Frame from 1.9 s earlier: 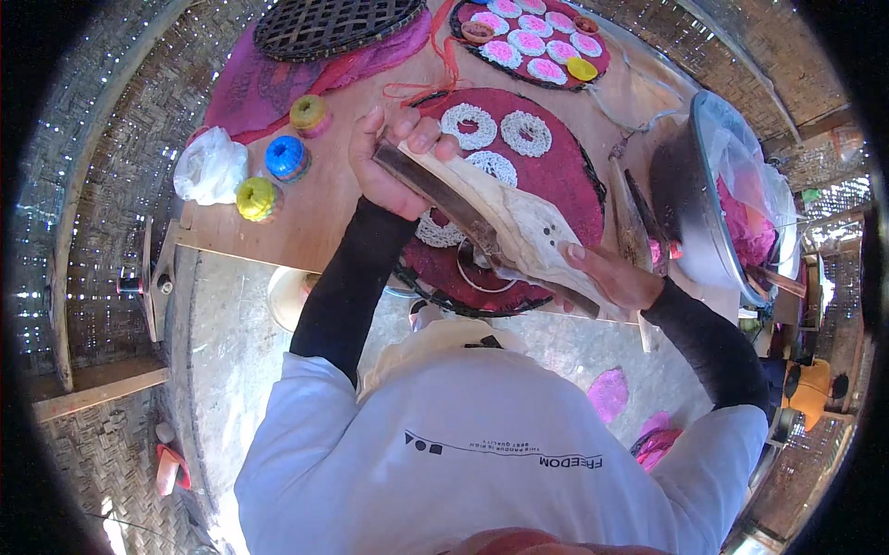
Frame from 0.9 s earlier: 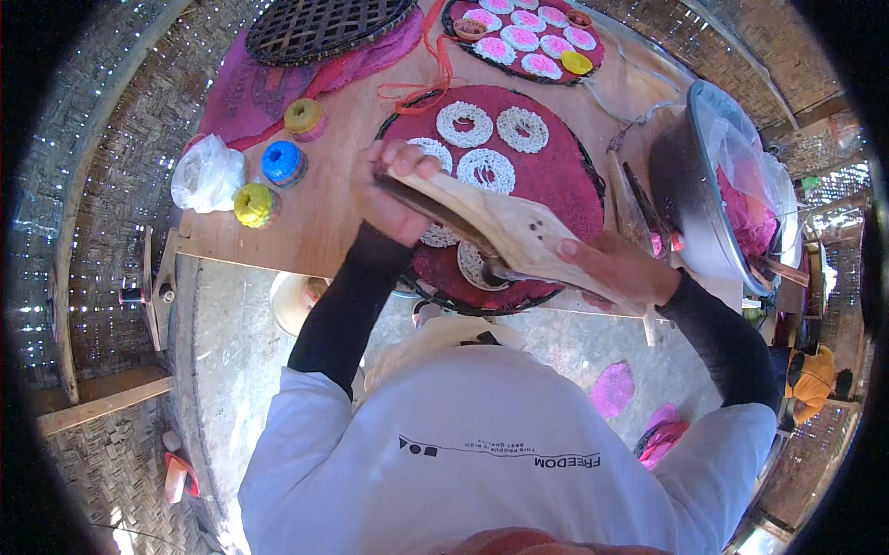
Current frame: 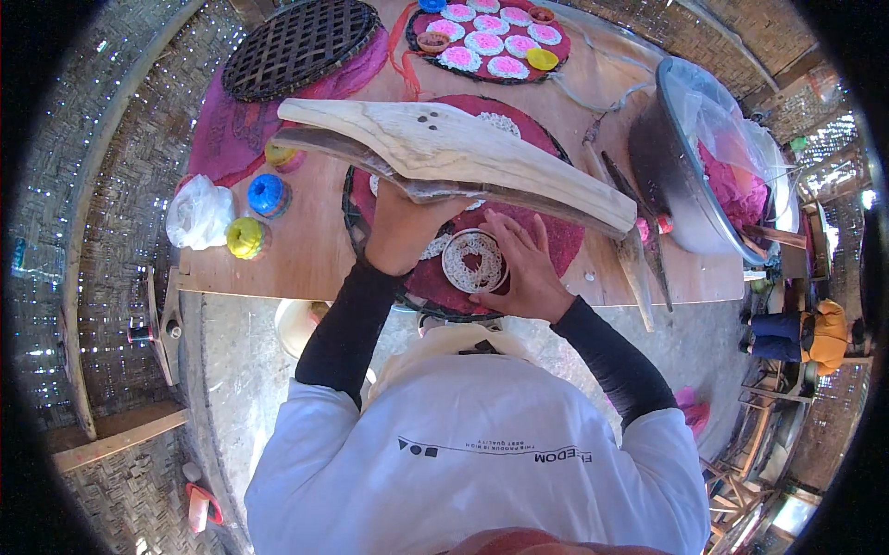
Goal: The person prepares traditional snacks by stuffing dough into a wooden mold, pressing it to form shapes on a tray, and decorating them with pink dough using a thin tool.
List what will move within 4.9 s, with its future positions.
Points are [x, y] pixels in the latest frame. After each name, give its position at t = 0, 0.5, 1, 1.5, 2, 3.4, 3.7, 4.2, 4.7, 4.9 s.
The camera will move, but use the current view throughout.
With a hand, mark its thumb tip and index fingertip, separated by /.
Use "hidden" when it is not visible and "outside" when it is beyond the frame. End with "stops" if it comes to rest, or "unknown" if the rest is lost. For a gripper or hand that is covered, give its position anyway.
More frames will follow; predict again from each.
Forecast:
pale wooden press plunger with handle: [433, 139] [436, 127] [578, 159] [537, 180] [556, 182] [577, 160] [674, 247] [740, 321] [736, 341] [738, 337]
dark wooden press mold with barrel: [420, 189] [424, 170] [539, 179] [513, 199] [536, 204] [508, 199] [497, 235] [516, 236] [555, 250] [559, 255]
white shaping ring: [474, 262] [515, 216] stops
left hand: [472, 201]/[455, 161] [472, 191]/[464, 158] [450, 69]/[506, 58] [407, 79]/[421, 111] [436, 104]/[435, 131] [532, 155]/[544, 118] [498, 249]/[509, 214] [535, 254]/[555, 213] [574, 248]/[603, 218] [574, 245]/[608, 217]
right hand: [480, 299]/[490, 215] [518, 237]/[540, 184] [620, 222]/[596, 233] [572, 208]/[583, 248] [589, 209]/[623, 248] [593, 53]/[601, 38] [651, 256]/[677, 205] [808, 349]/[815, 353] [787, 372]/[792, 379] [788, 369]/[794, 374]

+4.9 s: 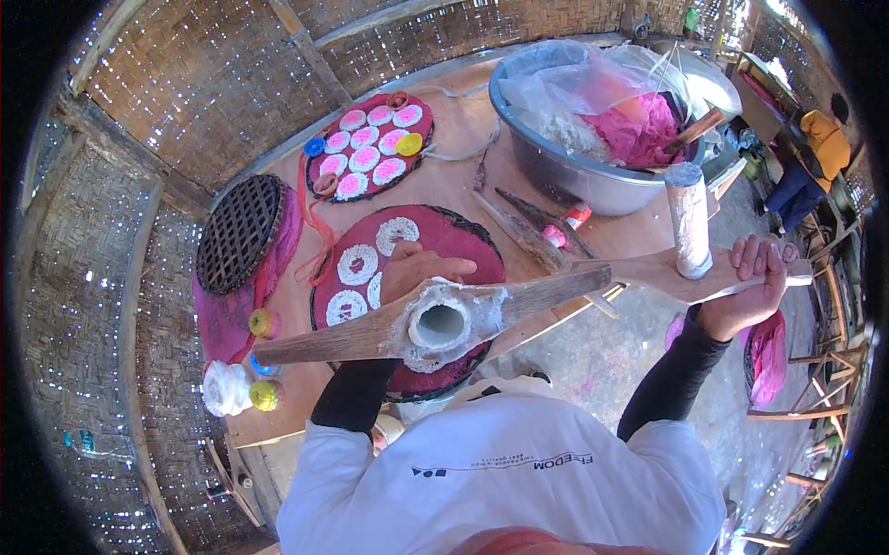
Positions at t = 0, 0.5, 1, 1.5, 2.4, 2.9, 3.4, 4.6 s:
pale wooden press plunger with handle: [693, 266] [549, 190] [401, 257] [422, 257] [436, 260] [437, 268] stops
dark wooden press mold with barrel: [439, 323] [416, 313] [301, 293] [322, 289] [331, 290] stops
left hand: [451, 307]/[464, 270] [437, 314]/[424, 259] [331, 298]/[312, 257] [353, 297]/[322, 253] [365, 301]/[335, 255] [354, 302]/[335, 254] [362, 304]/[340, 264] [343, 290]/[339, 258]
right hand: [770, 252]/[782, 250] [648, 173]/[639, 181] [494, 279]/[491, 273] [483, 268]/[455, 246] [488, 272]/[467, 250] [487, 274]/[479, 244] [490, 277]/[471, 254] [501, 272]/[490, 259]

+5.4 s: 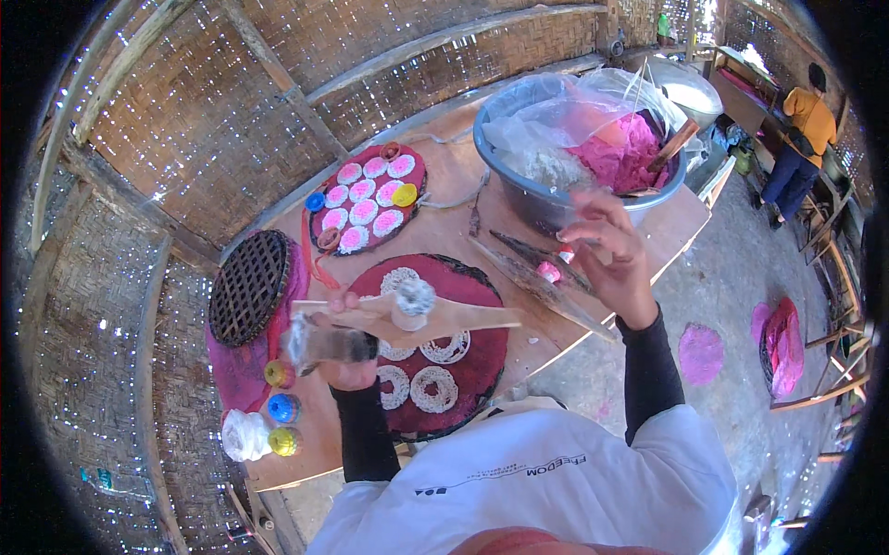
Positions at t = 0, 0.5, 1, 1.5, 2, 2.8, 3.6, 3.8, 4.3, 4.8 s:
pale wooden press plunger with handle: [410, 316] [276, 343] [267, 375] [275, 372] [273, 370] [273, 367] [276, 357] [284, 355] [334, 322] [362, 279]
dark wooden press mold with barrel: [314, 343] [232, 412] [235, 449] [243, 446] [239, 442] [238, 437] [234, 435] [245, 437] [303, 436] [345, 400]
small scrap of white dough strands: [446, 345] [446, 345] [446, 345] [439, 350] [437, 348] [436, 348] [444, 298] [510, 167] hidden hidden
left hand: [322, 344]/[320, 323] [243, 413]/[222, 384] [239, 444]/[216, 423] [255, 435]/[214, 419] [255, 431]/[213, 418] [252, 430]/[214, 416] [236, 415]/[220, 407] [249, 417]/[224, 408] [309, 397]/[265, 388] [354, 362]/[304, 356]
right hand: [573, 247]/[571, 238] [554, 291]/[545, 284] [483, 331]/[474, 322] [472, 343]/[464, 334] [458, 346]/[455, 341] [459, 348]/[452, 344] [463, 293]/[456, 292] [538, 171]/[520, 162] [570, 163]/[541, 168] [635, 215]/[620, 197]

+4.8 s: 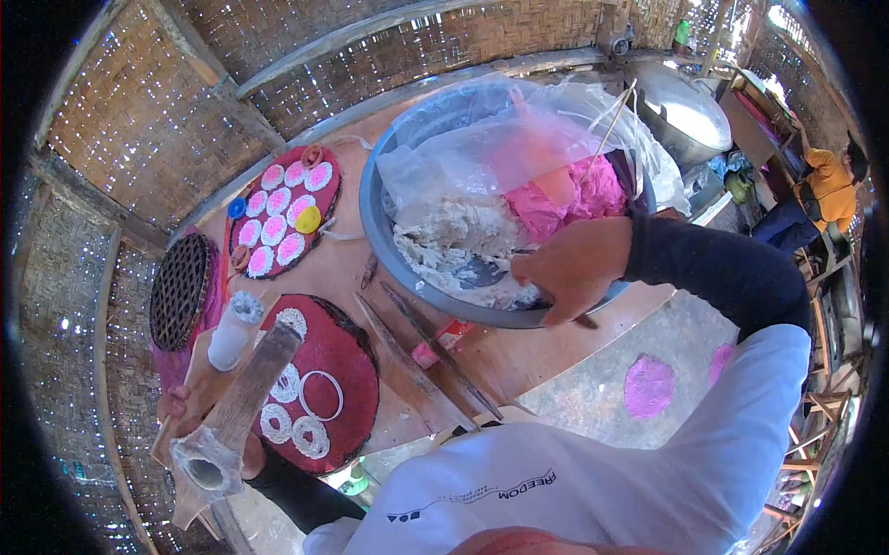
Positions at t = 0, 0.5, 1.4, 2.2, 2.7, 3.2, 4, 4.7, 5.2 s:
pale wooden press plunger with handle: [225, 352] [228, 336] [233, 340] [230, 305] [196, 348] [187, 333] [207, 308] [198, 294] [253, 393]
dark wooden press mold with barrel: [208, 465] [205, 449] [215, 445] [271, 321] [256, 382] [219, 366] [241, 345] [217, 314] [164, 375]
thin dough spatula with wooden handle: [535, 266] [545, 249] [519, 247] [473, 238] [321, 361] [315, 387] [328, 373] [361, 396] [536, 299]
lump of white dough: hidden hidden hidden [333, 224] [262, 380] [225, 350] [251, 334] [216, 308] [228, 337]
left hand: [211, 439]/[181, 422] [213, 421]/[185, 406] [226, 419]/[195, 400] [267, 310]/[225, 300] [230, 342]/[192, 336] [231, 342]/[200, 333] [234, 337]/[232, 301] [228, 320]/[205, 305] [190, 392]/[177, 358]
right hand: [546, 317]/[540, 280] [574, 250]/[588, 248] [536, 256]/[535, 252] [562, 303]/[530, 262] [354, 405]/[324, 373] [389, 470]/[372, 447] [398, 437]/[378, 414] [429, 423]/[419, 403] [366, 311]/[358, 326]

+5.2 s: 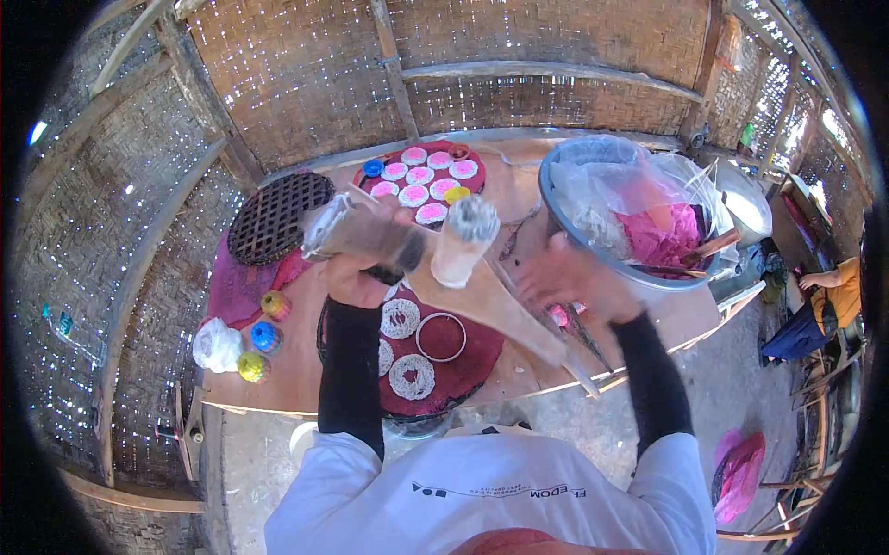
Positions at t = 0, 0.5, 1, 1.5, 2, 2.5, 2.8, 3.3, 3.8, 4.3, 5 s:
pale wooden press plunger with handle: [456, 275] [582, 268] [518, 303] [488, 292] [454, 284] [444, 307] [457, 305] [430, 306] [461, 265] [325, 278] [310, 295]
dark wooden press mold with barrel: [344, 229] [388, 277] [445, 338] [453, 310] [426, 309] [429, 327] [442, 331] [421, 328] [446, 295] [329, 308] [320, 320]
white shaping ring: [440, 336] [440, 336] [440, 336] [440, 336] [440, 336] [440, 336] [440, 336] [440, 336] [440, 336] [444, 337] [467, 309]
round woven tray with red cloth and white dough rings: [411, 340] [411, 340] [411, 340] [411, 340] [411, 340] [411, 340] [411, 340] [411, 340] [411, 340] [411, 340] [428, 333]
lump of white dough: [394, 244] [389, 275] hidden hidden hidden hidden hidden hidden hidden hidden hidden
left hand: [373, 255]/[374, 219] [417, 288]/[400, 265] [479, 363]/[463, 326] [465, 338]/[445, 282] [289, 231]/[330, 211] [327, 267]/[339, 282] [346, 272]/[357, 290] [325, 273]/[332, 289] [403, 298]/[413, 263] [366, 301]/[347, 283] [346, 316]/[337, 307]
right hand: [559, 246]/[529, 267] [613, 265]/[548, 260] [517, 354]/[523, 265] [522, 335]/[502, 335] [504, 295]/[496, 327] [479, 311]/[497, 340] [489, 302]/[519, 336] [461, 312]/[500, 328] [492, 282]/[512, 312] [457, 363]/[447, 300] [481, 249]/[484, 240]

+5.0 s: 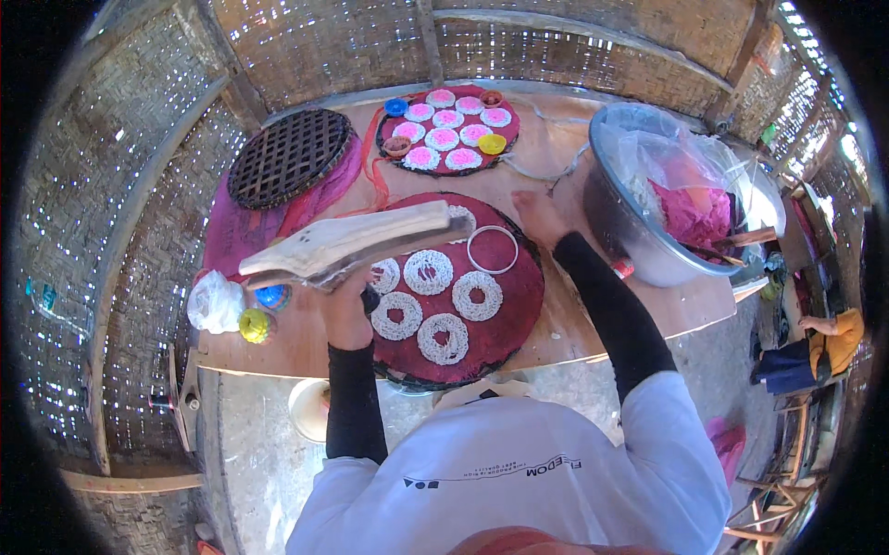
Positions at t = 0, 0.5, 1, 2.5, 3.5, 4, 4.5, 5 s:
pale wooden press plunger with handle: [326, 246] [264, 282] [228, 312] [403, 296] [683, 248] [352, 150] [528, 169] [463, 148]
dark wooden press mold with barrel: [338, 275] [270, 313] [248, 340] [380, 319] [421, 322] [252, 270] [528, 266] [487, 192]
round woven tray with red cloth and white dough rings: [444, 289] [438, 296] [446, 306] [431, 276] stops
thin dough spatula with wooden handle: hidden hidden hidden hidden hidden hidden [725, 207] [751, 176]
lump of white dough: hidden hidden hidden hidden hidden hidden [644, 213] [647, 140]
left hand: [369, 271]/[358, 260] [295, 300]/[279, 285] [265, 327]/[247, 314] [420, 326]/[403, 287] [444, 330]/[448, 307] [329, 202]/[288, 188] [534, 232]/[495, 205] [499, 195]/[481, 169]
right hand: [510, 202]/[512, 194] [499, 218]/[503, 230] [529, 235]/[524, 247] [472, 341]/[484, 303] [769, 246]/[761, 239] [669, 223]/[674, 213] [707, 234]/[710, 234] [725, 239]/[724, 221]

